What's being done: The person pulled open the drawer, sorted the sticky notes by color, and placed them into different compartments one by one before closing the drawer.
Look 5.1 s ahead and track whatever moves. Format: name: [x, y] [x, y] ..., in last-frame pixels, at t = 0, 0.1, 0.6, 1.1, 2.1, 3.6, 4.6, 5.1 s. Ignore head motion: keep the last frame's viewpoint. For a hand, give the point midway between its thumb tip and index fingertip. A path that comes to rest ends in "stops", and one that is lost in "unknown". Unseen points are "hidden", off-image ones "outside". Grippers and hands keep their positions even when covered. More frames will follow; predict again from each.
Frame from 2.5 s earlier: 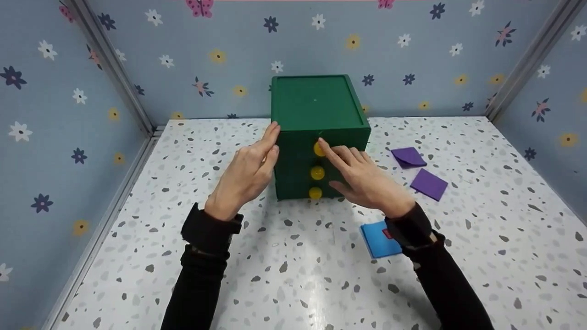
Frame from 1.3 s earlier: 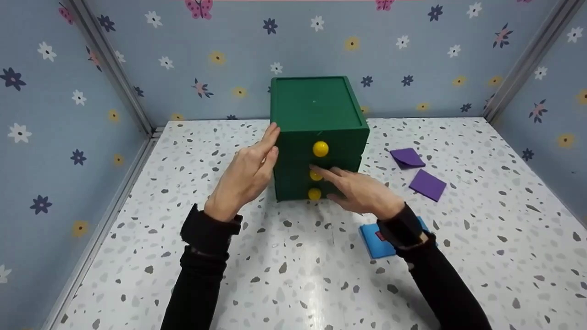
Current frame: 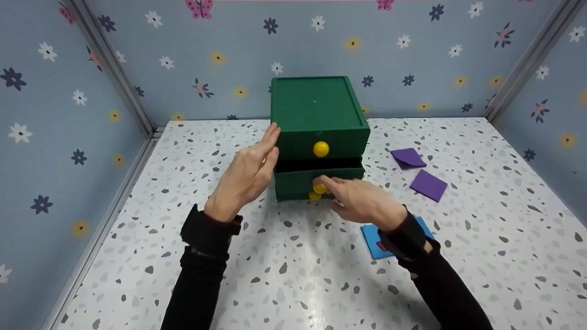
green drawer with yellow knob: [314, 179] [314, 180] [316, 186] [317, 192] [320, 198] stops
right hand: [314, 192] [314, 193] [316, 201] [318, 209] [326, 215] [407, 175] [402, 185] [403, 172]

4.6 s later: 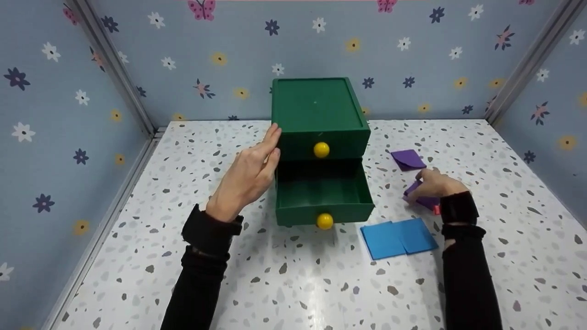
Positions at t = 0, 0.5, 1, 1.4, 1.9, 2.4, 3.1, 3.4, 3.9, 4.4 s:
purple sticky note pad: [421, 194] [422, 186] [397, 168] [366, 176] [345, 183] [341, 183] [335, 180] [334, 191] stops
right hand: [402, 186] [403, 173] [389, 175] [361, 185] [337, 190] [331, 187] [326, 183] [326, 184] [331, 180] [380, 150]

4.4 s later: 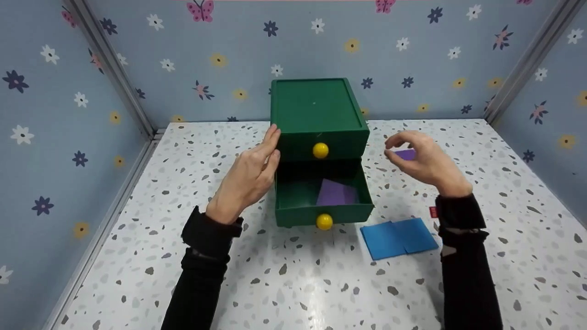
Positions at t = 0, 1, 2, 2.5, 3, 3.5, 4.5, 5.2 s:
purple sticky note pad: [406, 156] hidden [399, 183] [399, 182] [401, 191] [399, 183] [398, 174] [398, 149]

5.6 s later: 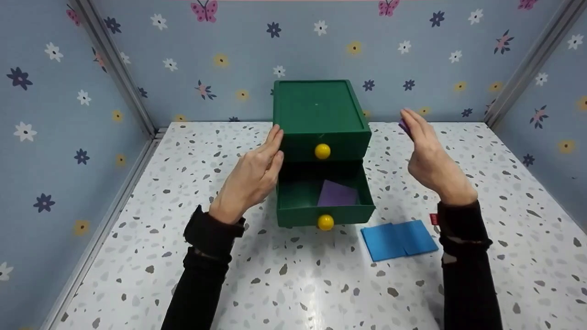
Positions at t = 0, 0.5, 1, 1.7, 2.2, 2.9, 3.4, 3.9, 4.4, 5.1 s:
green drawer with yellow knob: [325, 202] [325, 202] [325, 202] [325, 202] [325, 202] [325, 202] [321, 207] [319, 207] [316, 189] [313, 176]
purple sticky note pad: [405, 127] [362, 145] [318, 176] [302, 197] [305, 195] [305, 195] [305, 195] [305, 195] [305, 195] hidden
right hand: [405, 126] [366, 141] [323, 176] [305, 189] [315, 192] [332, 197] [323, 220] [316, 220] [313, 200] [312, 179]

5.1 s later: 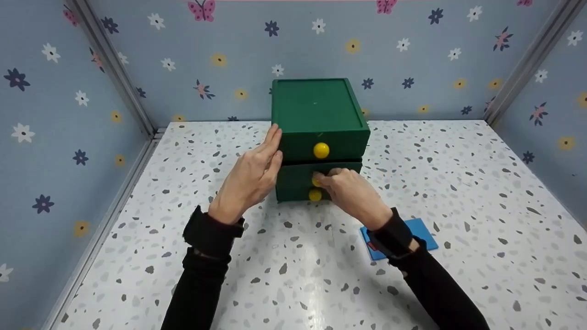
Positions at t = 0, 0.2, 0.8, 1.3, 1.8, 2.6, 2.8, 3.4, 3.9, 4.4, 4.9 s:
green drawer with yellow knob: [314, 194] [314, 194] [314, 194] [314, 194] [312, 192] [311, 193] [311, 193] [314, 200] [316, 208] [317, 215] [317, 220]
right hand: [311, 178] [311, 176] [310, 175] [308, 177] [320, 200] [318, 199] [320, 201] [322, 217] [322, 227] [327, 243] [325, 244]

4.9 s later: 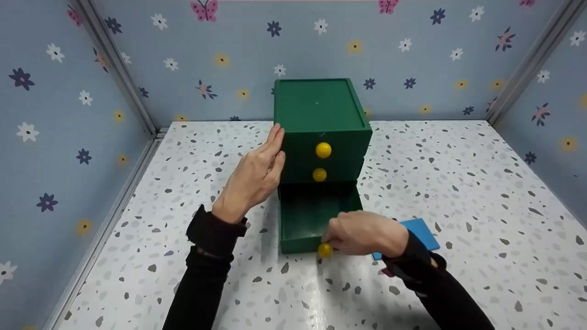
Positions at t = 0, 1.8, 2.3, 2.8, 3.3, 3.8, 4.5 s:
blue sticky note pad: [420, 232] hidden hidden [405, 220] [404, 219] [399, 212] [395, 213]

